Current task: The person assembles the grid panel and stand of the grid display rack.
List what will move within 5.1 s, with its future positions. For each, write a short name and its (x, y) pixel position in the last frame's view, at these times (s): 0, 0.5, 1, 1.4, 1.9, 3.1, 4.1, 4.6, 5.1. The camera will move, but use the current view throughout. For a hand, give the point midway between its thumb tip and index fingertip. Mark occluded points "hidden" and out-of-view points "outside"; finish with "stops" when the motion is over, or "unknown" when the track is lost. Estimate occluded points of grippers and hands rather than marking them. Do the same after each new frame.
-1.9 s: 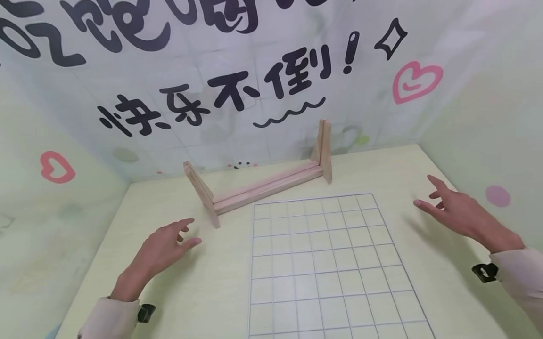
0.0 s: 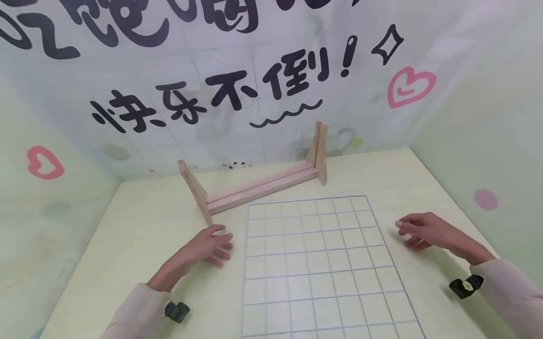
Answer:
white wire grid panel: (320, 263) (320, 263) (320, 263) (320, 263) (319, 263) (315, 255) (310, 239) (308, 225) (307, 215)
left hand: (220, 231) (225, 232) (231, 233) (234, 231) (237, 240) (238, 238) (234, 220) (229, 208) (230, 201)
right hand: (388, 225) (384, 230) (375, 235) (376, 237) (376, 237) (375, 233) (376, 217) (376, 203) (379, 192)

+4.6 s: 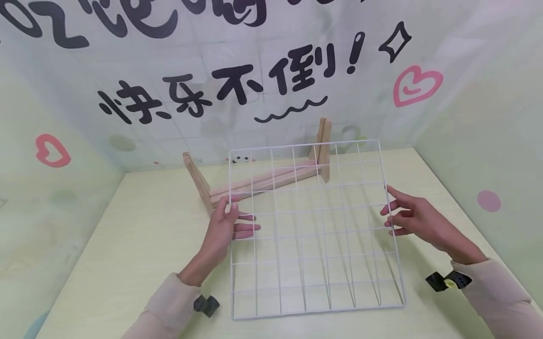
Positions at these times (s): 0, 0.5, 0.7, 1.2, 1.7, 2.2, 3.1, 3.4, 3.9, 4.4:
white wire grid panel: (310, 221) (310, 211) (309, 211) (309, 205) (311, 197) (312, 192) (316, 186) (324, 185) (325, 171) (324, 161)
left hand: (233, 201) (233, 195) (232, 195) (228, 190) (225, 186) (221, 183) (224, 178) (228, 178) (228, 175) (217, 167)
right hand: (379, 201) (382, 190) (382, 189) (382, 183) (380, 177) (377, 170) (307, 194) (302, 194) (303, 178) (303, 169)

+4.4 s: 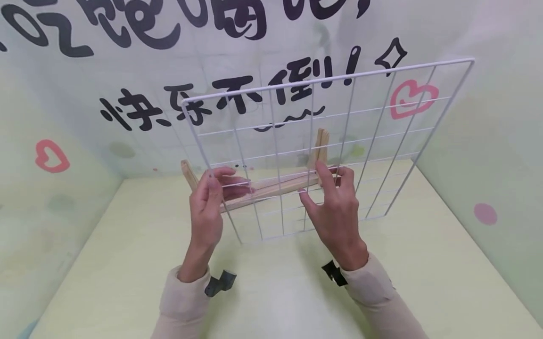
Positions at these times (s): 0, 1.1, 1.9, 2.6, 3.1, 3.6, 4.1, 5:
white wire grid panel: (322, 169) (325, 163) (325, 160) (329, 158) (329, 160) (329, 160) (327, 161) (325, 156)
wooden rack stand: (266, 191) (266, 191) (267, 192) (272, 197) (276, 201) (278, 202) (282, 205) (286, 208)
left hand: (216, 175) (188, 175) (194, 185) (200, 187) (206, 188) (208, 190) (212, 193) (215, 196)
right hand: (301, 177) (304, 167) (308, 165) (308, 166) (310, 165) (309, 166) (308, 167) (302, 161)

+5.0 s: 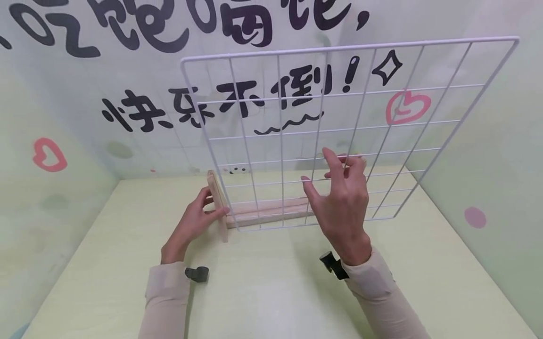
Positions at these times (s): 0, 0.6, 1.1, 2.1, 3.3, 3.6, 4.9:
white wire grid panel: (329, 158) (320, 143) (326, 126) (318, 108) (318, 79) (318, 74) (312, 80)
wooden rack stand: (288, 209) (293, 214) (294, 215) (292, 219) (292, 229) stops
left hand: (216, 197) (217, 201) (217, 201) (217, 204) (217, 208) stops
right hand: (307, 163) (304, 149) (306, 134) (294, 123) (294, 102) stops

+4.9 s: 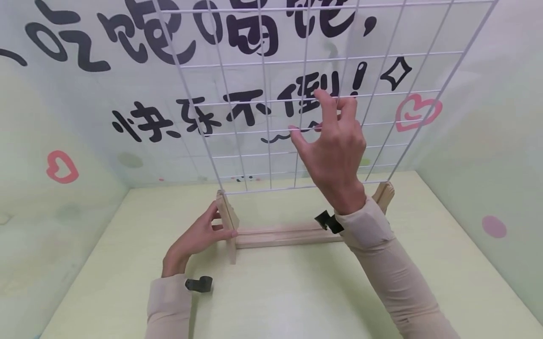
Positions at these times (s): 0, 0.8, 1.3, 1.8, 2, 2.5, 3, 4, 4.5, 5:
white wire grid panel: (319, 88) (319, 88) (316, 92) (314, 97) (314, 100) (311, 104) (312, 110) (312, 114) stops
left hand: (227, 216) (225, 213) (226, 215) (226, 214) (226, 214) (226, 214) (226, 213) (209, 139) stops
right hand: (297, 108) (296, 108) (293, 113) (292, 118) (291, 118) (289, 124) (290, 130) (290, 132) (291, 135) (389, 124)

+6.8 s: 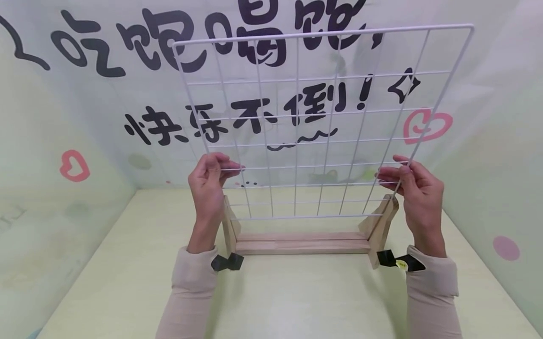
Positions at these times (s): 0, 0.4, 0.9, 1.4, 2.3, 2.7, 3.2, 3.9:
white wire grid panel: (311, 137) (311, 140) (309, 144) (310, 148) (310, 152) (309, 154) (309, 159) (309, 162)
left hand: (215, 157) (215, 161) (215, 165) (218, 166) (218, 167) (218, 167) (217, 171) (216, 173)

